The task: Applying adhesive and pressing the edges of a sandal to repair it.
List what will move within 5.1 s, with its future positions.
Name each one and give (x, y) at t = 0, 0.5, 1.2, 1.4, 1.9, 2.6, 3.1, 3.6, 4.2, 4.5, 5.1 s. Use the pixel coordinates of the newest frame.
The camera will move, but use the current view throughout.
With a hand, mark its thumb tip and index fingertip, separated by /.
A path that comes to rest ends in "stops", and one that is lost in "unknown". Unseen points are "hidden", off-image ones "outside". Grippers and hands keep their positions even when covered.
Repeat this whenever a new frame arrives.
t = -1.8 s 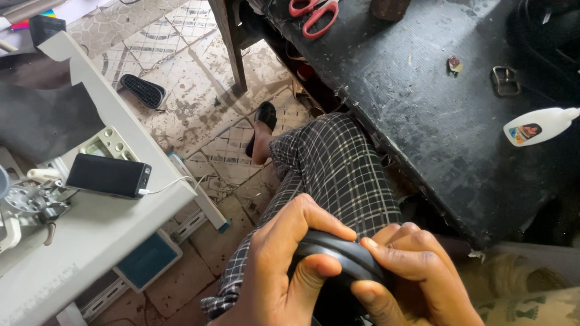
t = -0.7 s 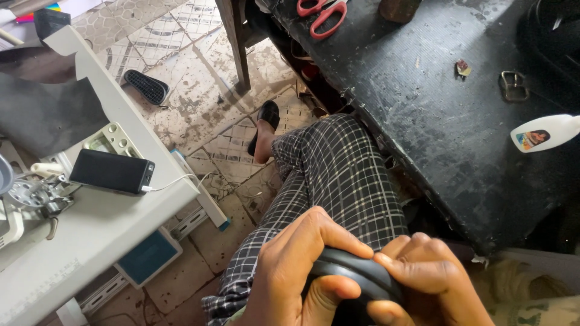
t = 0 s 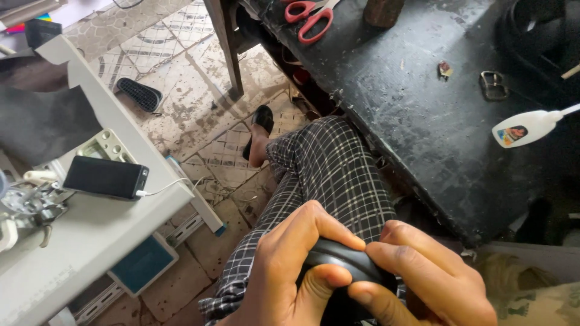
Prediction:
black sandal with gold zipper strap: (344, 287) (344, 292) (345, 288) (346, 287) (344, 279) (343, 278) (341, 273) (341, 271) (330, 273) (320, 274) (326, 265)
left hand: (343, 265)/(347, 245) (346, 272)/(351, 248) (359, 258)/(361, 243) (360, 253)/(360, 243) (355, 246)/(349, 227) (363, 243)/(353, 229) (362, 227)/(352, 220) (362, 223)/(351, 216) (343, 230)/(342, 221) (328, 236)/(330, 226) (330, 239)/(333, 228)
right hand: (351, 292)/(374, 248) (349, 289)/(373, 250) (350, 279)/(379, 238) (348, 277)/(374, 239) (350, 273)/(365, 231) (354, 261)/(374, 227) (349, 243)/(375, 218) (351, 238)/(376, 213) (343, 244)/(363, 218) (332, 249)/(354, 223) (343, 256)/(362, 226)

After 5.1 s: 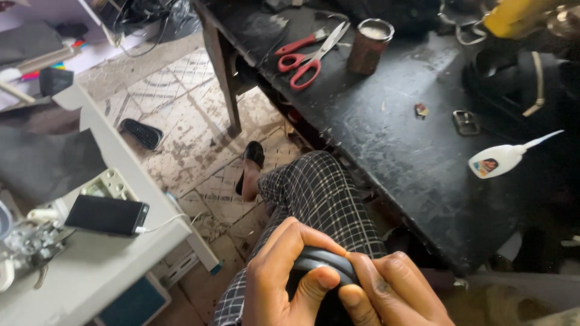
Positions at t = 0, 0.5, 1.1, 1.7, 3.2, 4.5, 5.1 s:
black sandal with gold zipper strap: (328, 290) (340, 285) (332, 283) hidden (369, 315) (359, 316) (357, 319)
left hand: (333, 262)/(334, 255) (344, 276)/(340, 260) (337, 298)/(342, 261) unknown
right hand: (343, 283)/(361, 254) (357, 280)/(364, 268) (352, 282)/(372, 271) (371, 280)/(399, 266) (394, 307)/(413, 285) (382, 308)/(403, 290) (376, 306)/(398, 286)

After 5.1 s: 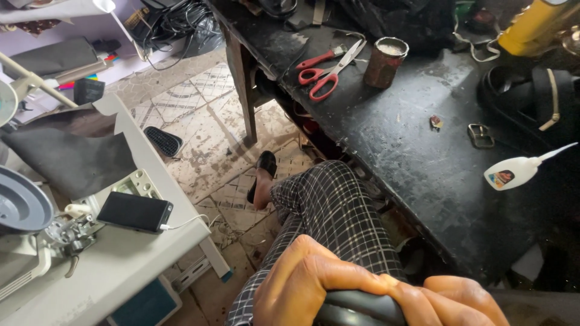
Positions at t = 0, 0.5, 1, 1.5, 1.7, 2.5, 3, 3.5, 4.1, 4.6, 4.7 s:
black sandal with gold zipper strap: (360, 310) (388, 312) (357, 310) (371, 309) (373, 312) (371, 312) (368, 312) (346, 304) (352, 301) (360, 295) (347, 284)
left hand: (386, 289)/(366, 276) (435, 263)/(401, 293) (409, 257)/(376, 291) (420, 275)/(391, 284) (420, 279)/(394, 288) (413, 274)/(380, 285) (419, 254)/(392, 300) (405, 258)/(372, 297) (447, 246)/(411, 283) (399, 268)/(366, 285) (367, 285)/(351, 266)
right hand: (379, 303)/(401, 283) (418, 303)/(441, 283) (390, 253)/(398, 242) (407, 246)/(413, 236) (415, 251)/(421, 240) (431, 307)/(434, 290) (434, 300)/(438, 285) (397, 262)/(401, 254) (398, 292)/(407, 278) (375, 290)/(389, 272) (366, 288)/(379, 266)

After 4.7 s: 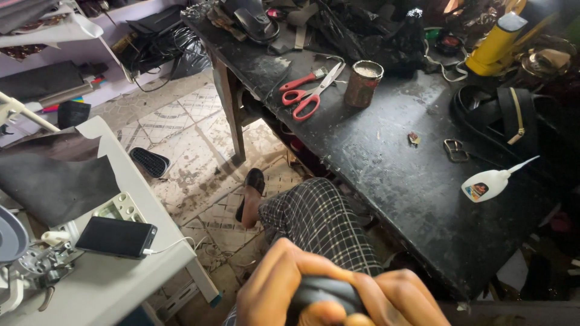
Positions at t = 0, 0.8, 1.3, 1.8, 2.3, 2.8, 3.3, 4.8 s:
black sandal with gold zipper strap: (326, 299) (323, 306) (322, 306) (326, 307) (325, 307) (329, 296) (330, 298) (340, 292)
left hand: (337, 298)/(328, 281) (326, 280)/(331, 268) (327, 279)/(331, 268) (334, 281)/(337, 268) (329, 279)/(335, 270) (332, 295)/(333, 271) (334, 291)/(331, 272) (359, 260)/(345, 254)
right hand: (348, 302)/(360, 279) (334, 296)/(350, 266) (334, 296)/(349, 267) (340, 296)/(357, 266) (337, 301)/(355, 269) (347, 299)/(355, 285) (342, 299)/(354, 278) (352, 280)/(370, 256)

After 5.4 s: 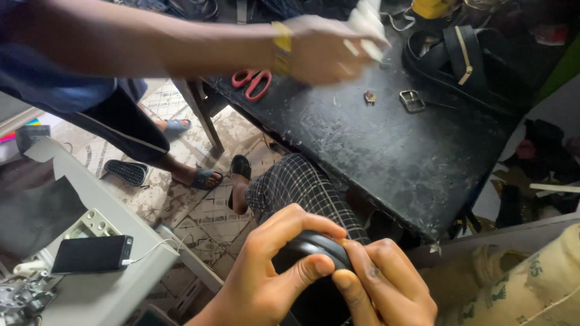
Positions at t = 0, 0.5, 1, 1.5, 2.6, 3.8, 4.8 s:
black sandal with gold zipper strap: (319, 281) (314, 286) (310, 282) (301, 267) (301, 267) (294, 273) (296, 278)
left hand: (336, 260)/(338, 236) (331, 266)/(327, 246) (317, 261)/(319, 241) (304, 253)/(311, 235) (300, 263)/(307, 238) (295, 267)/(305, 243) (291, 252)/(301, 237)
right hand: (336, 263)/(349, 238) (327, 273)/(344, 243) (324, 268)/(338, 240) (321, 268)/(333, 239) (316, 273)/(330, 242) (311, 278)/(324, 245) (306, 270)/(321, 238)

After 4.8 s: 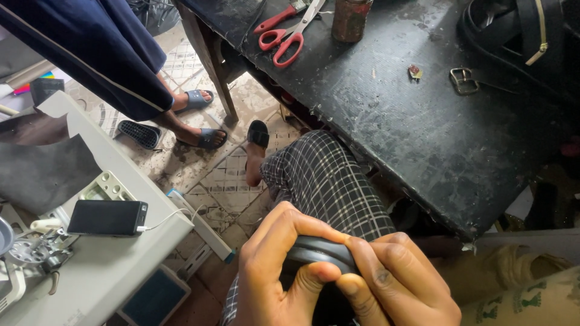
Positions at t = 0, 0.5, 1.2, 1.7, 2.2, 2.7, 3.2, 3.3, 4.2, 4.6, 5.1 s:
black sandal with gold zipper strap: (326, 285) (326, 282) (321, 276) (314, 267) (316, 256) (337, 279) (342, 289) (343, 290) (313, 249) (309, 245) (306, 237)
left hand: (334, 266)/(333, 238) (337, 260)/(332, 234) (335, 229)/(329, 216) (311, 208)/(318, 177) (279, 187)/(313, 177) (325, 229)/(338, 205) (341, 246)/(338, 216) (341, 247)/(336, 217) (284, 182)/(297, 166) (314, 192)/(325, 160) (316, 184)/(318, 165)
right hand: (334, 274)/(351, 238) (332, 265)/(352, 234) (337, 250)/(350, 215) (349, 246)/(348, 211) (357, 236)/(353, 206) (356, 239)/(370, 199) (358, 252)/(371, 216) (358, 252)/(370, 216) (357, 235)/(355, 197) (351, 233)/(354, 200) (341, 221)/(349, 188)

